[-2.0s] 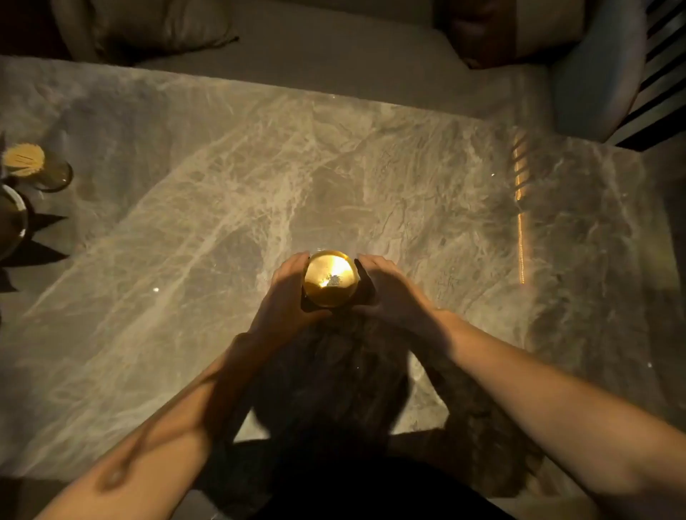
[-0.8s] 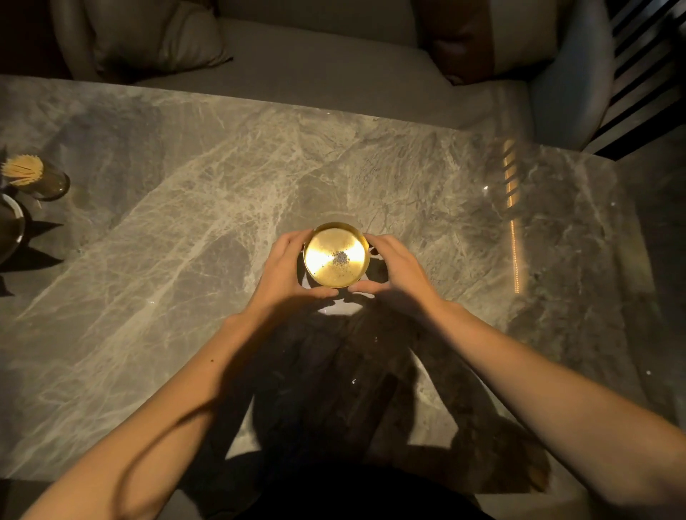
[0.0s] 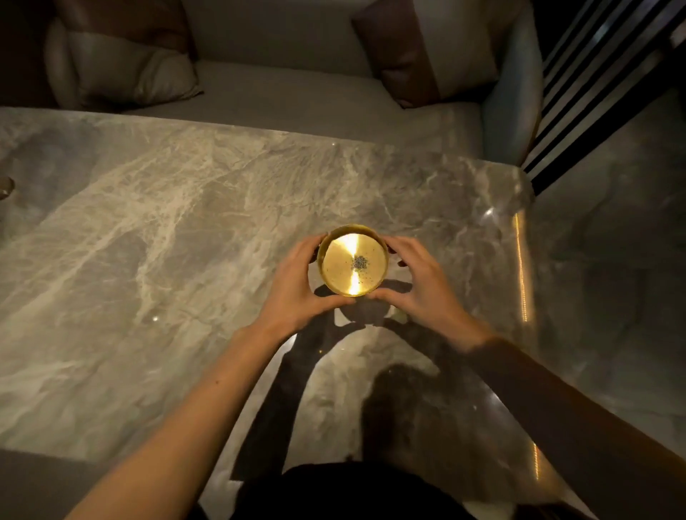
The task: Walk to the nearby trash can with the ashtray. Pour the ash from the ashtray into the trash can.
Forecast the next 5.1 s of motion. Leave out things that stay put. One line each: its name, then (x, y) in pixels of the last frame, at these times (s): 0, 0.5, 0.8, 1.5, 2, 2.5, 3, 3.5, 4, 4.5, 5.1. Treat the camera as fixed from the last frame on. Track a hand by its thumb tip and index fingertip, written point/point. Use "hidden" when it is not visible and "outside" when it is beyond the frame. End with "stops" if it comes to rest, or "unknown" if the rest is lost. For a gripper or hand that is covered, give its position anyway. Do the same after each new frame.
golden ashtray: (353, 261) (431, 269) (438, 267) (605, 291) (668, 305) (651, 327) (635, 338) (603, 346) (553, 350) (533, 350) (526, 348)
left hand: (359, 301)/(334, 237) (439, 310)/(410, 243) (442, 308)/(419, 240) (630, 337)/(589, 266) (683, 348)/(647, 276) (672, 363)/(623, 297) (659, 365)/(606, 316) (612, 367)/(588, 334) (560, 365)/(540, 343) (536, 350)/(518, 346) (517, 343)/(510, 344)
right hand: (365, 297)/(378, 239) (447, 305)/(459, 246) (450, 304)/(468, 246) (620, 330)/(630, 272) (677, 343)/outside (665, 361)/(670, 319) (655, 362)/(644, 332) (619, 360)/(610, 340) (568, 360)/(559, 348) (548, 349)/(539, 350) (540, 344)/(535, 349)

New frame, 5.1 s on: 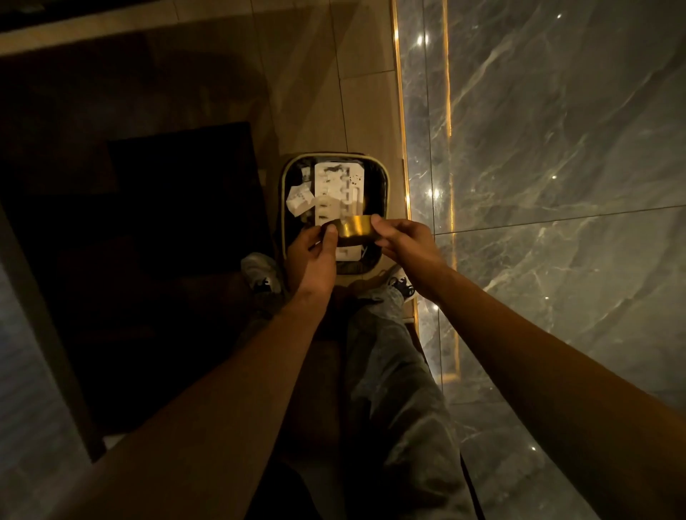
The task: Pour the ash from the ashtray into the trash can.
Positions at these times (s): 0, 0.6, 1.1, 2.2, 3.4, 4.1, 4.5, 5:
left hand: (330, 228)/(329, 227) (354, 261)/(327, 210) (351, 268)/(333, 198) (358, 264)/(332, 197) (358, 271)/(330, 203) (355, 265)/(334, 201) (357, 268)/(340, 209) (352, 267)/(348, 207)
right hand: (375, 219)/(372, 227) (376, 206)/(381, 229) (372, 200)/(375, 234) (384, 250)/(369, 203) (386, 263)/(352, 228) (388, 264)/(356, 227) (388, 269)/(356, 229) (401, 271)/(368, 233)

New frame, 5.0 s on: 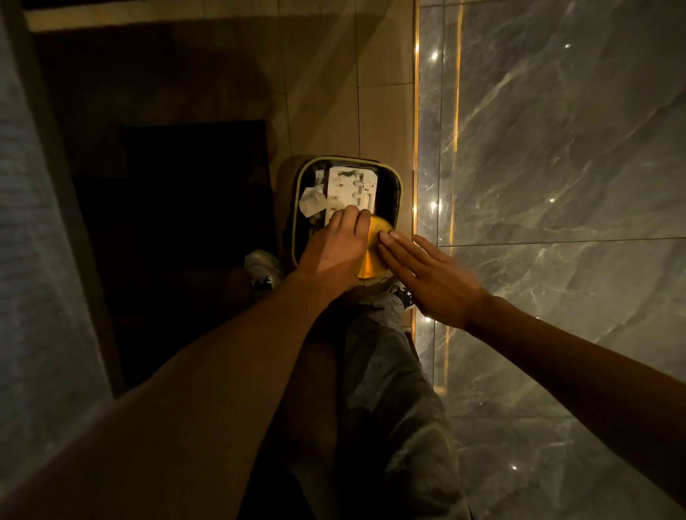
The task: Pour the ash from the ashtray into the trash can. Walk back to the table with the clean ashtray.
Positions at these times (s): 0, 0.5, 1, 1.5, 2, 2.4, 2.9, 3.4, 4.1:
golden ashtray: (370, 247) (369, 245) (367, 242) (365, 240) (363, 240) (359, 238) (379, 231) (389, 218) (417, 188)
left hand: (363, 272)/(364, 212) (361, 268)/(363, 210) (361, 269)/(358, 208) (362, 267)/(355, 206) (362, 267)/(351, 205) (365, 272)/(346, 205) (382, 219)/(376, 228) (354, 194)/(364, 198) (311, 120)/(346, 84)
right hand: (410, 279)/(382, 239) (400, 280)/(368, 241) (399, 279)/(369, 241) (402, 282)/(371, 244) (397, 281)/(366, 242) (394, 275)/(372, 231) (408, 221)/(390, 220) (427, 190)/(409, 209) (537, 135)/(502, 113)

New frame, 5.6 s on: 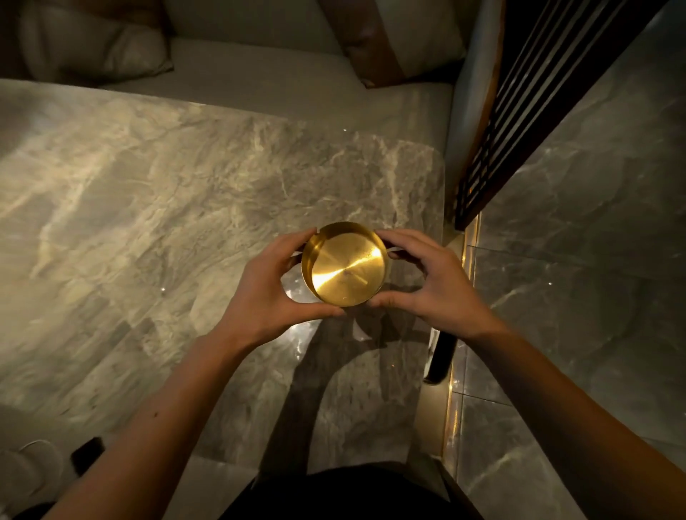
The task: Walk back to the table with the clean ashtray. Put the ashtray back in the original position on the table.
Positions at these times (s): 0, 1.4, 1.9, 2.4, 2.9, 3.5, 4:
golden ashtray: (345, 264) (9, 229) outside outside outside outside outside
left hand: (340, 316)/(320, 233) outside outside outside outside outside outside
right hand: (366, 304)/(372, 234) (22, 262)/(43, 201) outside outside outside outside outside

